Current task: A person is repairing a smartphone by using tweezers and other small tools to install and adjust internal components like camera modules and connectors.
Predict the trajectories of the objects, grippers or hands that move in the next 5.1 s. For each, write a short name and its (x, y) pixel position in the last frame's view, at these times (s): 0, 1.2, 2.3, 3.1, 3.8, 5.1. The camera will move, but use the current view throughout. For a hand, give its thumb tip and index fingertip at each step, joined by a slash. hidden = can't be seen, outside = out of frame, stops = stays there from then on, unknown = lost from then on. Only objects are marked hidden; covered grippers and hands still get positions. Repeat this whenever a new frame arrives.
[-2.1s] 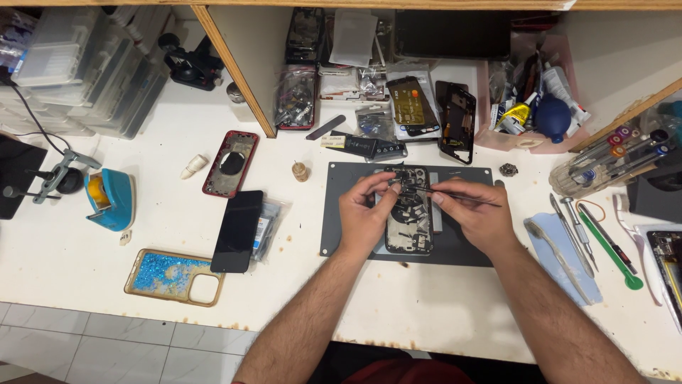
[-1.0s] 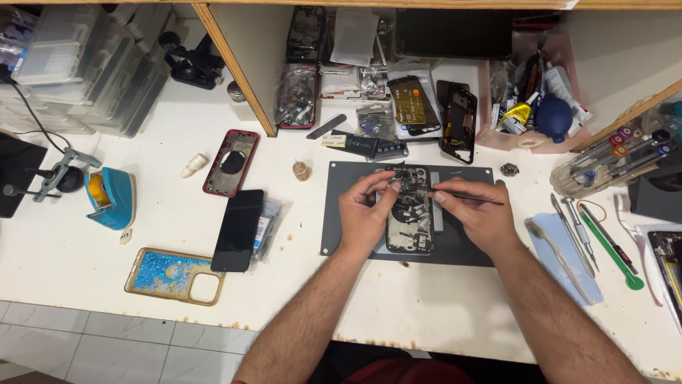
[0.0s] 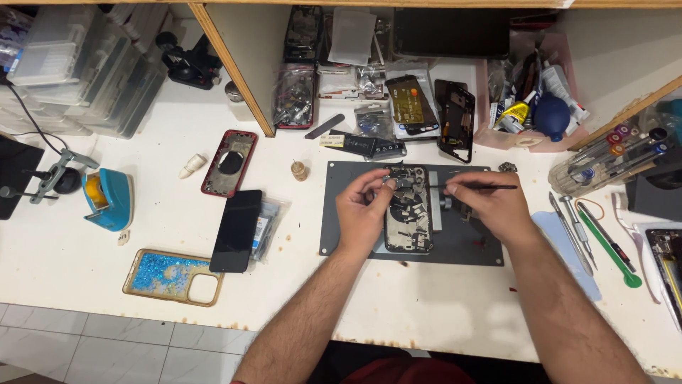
black tweezers: (475, 187) (461, 193) (460, 192) (468, 190) (472, 193) (453, 199)
right hand: (448, 187)/(450, 178) (440, 197)/(441, 185) (436, 191)/(435, 182) (447, 198)/(445, 186) (441, 194)/(442, 183) (430, 202)/(432, 192)

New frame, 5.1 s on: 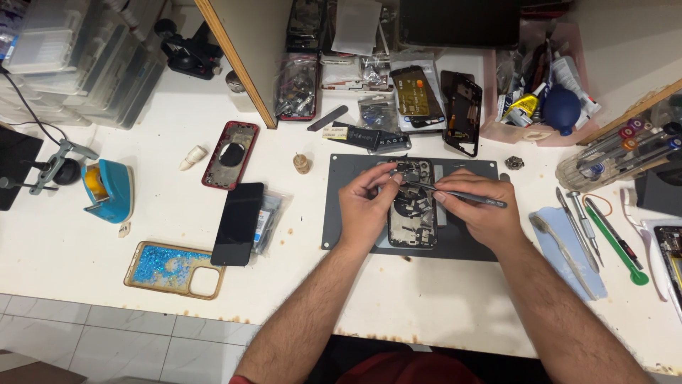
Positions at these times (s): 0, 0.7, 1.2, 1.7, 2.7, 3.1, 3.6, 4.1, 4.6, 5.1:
black tweezers: (458, 194) (473, 183) (470, 187) (461, 188) (477, 182) (479, 182) (465, 187) (462, 189) (464, 188) (472, 188)
right hand: (435, 196)/(437, 187) (451, 191)/(452, 176) (446, 190)/(449, 175) (440, 192)/(443, 177) (453, 191)/(455, 177) (455, 191)/(457, 176) (441, 190)/(445, 176) (440, 190)/(441, 177) (440, 189)/(441, 179) (446, 187)/(447, 179)

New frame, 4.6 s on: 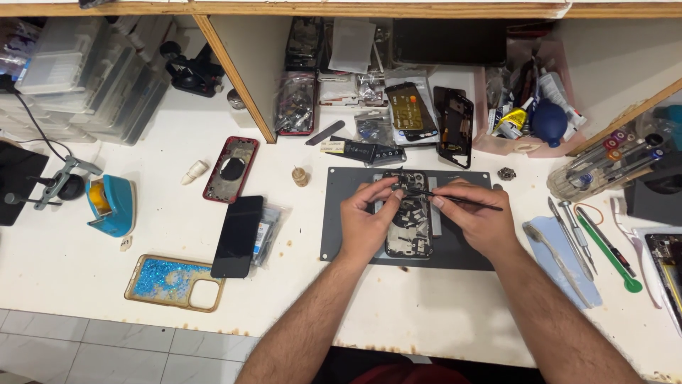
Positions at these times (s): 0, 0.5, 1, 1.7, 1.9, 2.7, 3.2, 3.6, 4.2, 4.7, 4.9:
black tweezers: (456, 198) (464, 199) (483, 188) (481, 189) (471, 196) (459, 198) stops
right hand: (434, 200)/(434, 190) (440, 197)/(440, 189) (460, 190)/(461, 181) (457, 193)/(457, 179) (447, 198)/(448, 185) (439, 201)/(439, 187) stops

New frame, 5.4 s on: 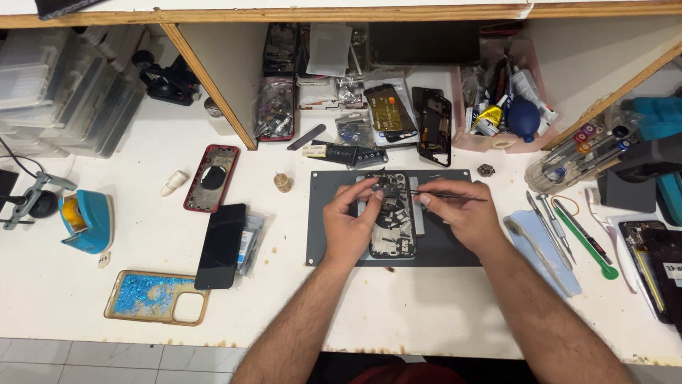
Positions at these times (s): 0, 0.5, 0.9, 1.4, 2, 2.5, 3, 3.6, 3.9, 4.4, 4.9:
small black phone component with flex cable: (378, 188) (366, 188) (363, 187) (385, 197) (400, 194) (400, 196) (400, 198) (400, 199) (400, 200) (332, 171) (330, 204)
left hand: (381, 196)/(376, 179) (367, 191)/(364, 177) (367, 190)/(363, 177) (388, 200)/(388, 194) (393, 202)/(391, 188) (395, 206)/(389, 186) (391, 206)/(389, 187) (393, 206)/(390, 185) (396, 205)/(397, 190) (335, 183)/(325, 167) (334, 209)/(333, 191)
right hand: (419, 199)/(419, 187) (426, 199)/(427, 186) (430, 197)/(430, 183) (413, 197)/(423, 176) (413, 200)/(418, 191) (410, 204)/(418, 188) (410, 205)/(418, 191) (410, 205)/(415, 193) (410, 204)/(414, 194) (430, 186)/(433, 177) (424, 190)/(426, 180)

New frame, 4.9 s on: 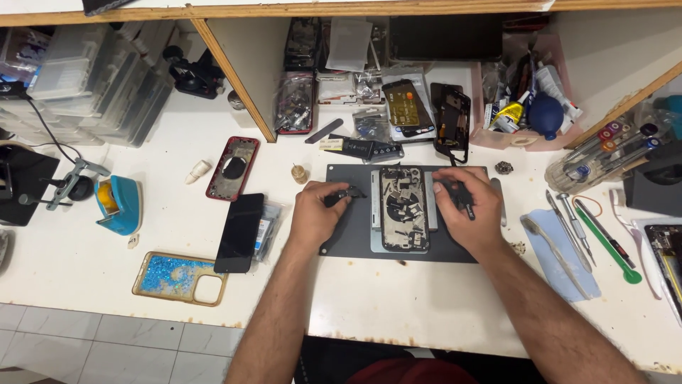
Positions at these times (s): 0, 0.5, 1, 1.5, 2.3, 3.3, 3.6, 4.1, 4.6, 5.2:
black tweezers: (460, 193) (461, 193) (459, 192) (458, 189) (458, 185) (458, 181) (445, 191) (438, 204) stops
small black phone component with flex cable: (343, 195) (345, 197) (347, 196) (348, 196) (347, 196) (348, 194) (355, 202) (403, 201) stops
left hand: (348, 201)/(347, 183) (347, 201)/(348, 187) (348, 202)/(349, 188) (350, 200)/(349, 185) (349, 201)/(349, 184) (350, 198)/(350, 185) (364, 199)/(366, 197) (399, 213)/(398, 199) (400, 205)/(401, 197) (403, 204)/(401, 191)
right hand: (437, 184)/(439, 173) (438, 185)/(440, 173) (446, 182)/(438, 175) (449, 183)/(442, 168) (448, 181)/(445, 164) (449, 178)/(444, 162) (430, 192)/(432, 172) (420, 211)/(415, 189) (415, 210)/(413, 188) (417, 207)/(419, 183)

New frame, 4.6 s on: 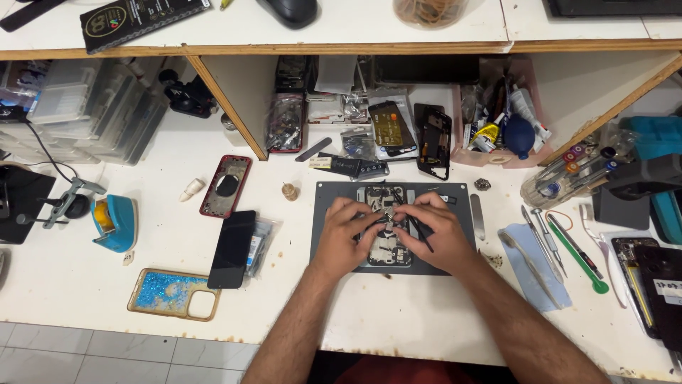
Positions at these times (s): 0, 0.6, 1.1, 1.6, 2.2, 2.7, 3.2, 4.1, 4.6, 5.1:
black tweezers: (417, 224) (419, 223) (419, 223) (421, 222) (421, 221) (456, 211) (437, 223) (417, 220) (418, 223) (420, 225)
right hand: (397, 228)/(394, 208) (398, 225)/(399, 204) (398, 224)/(400, 202) (399, 224)/(400, 203) (403, 221)/(402, 202) (447, 200)/(433, 193) (423, 212)/(414, 205) (395, 227)/(400, 198) stops

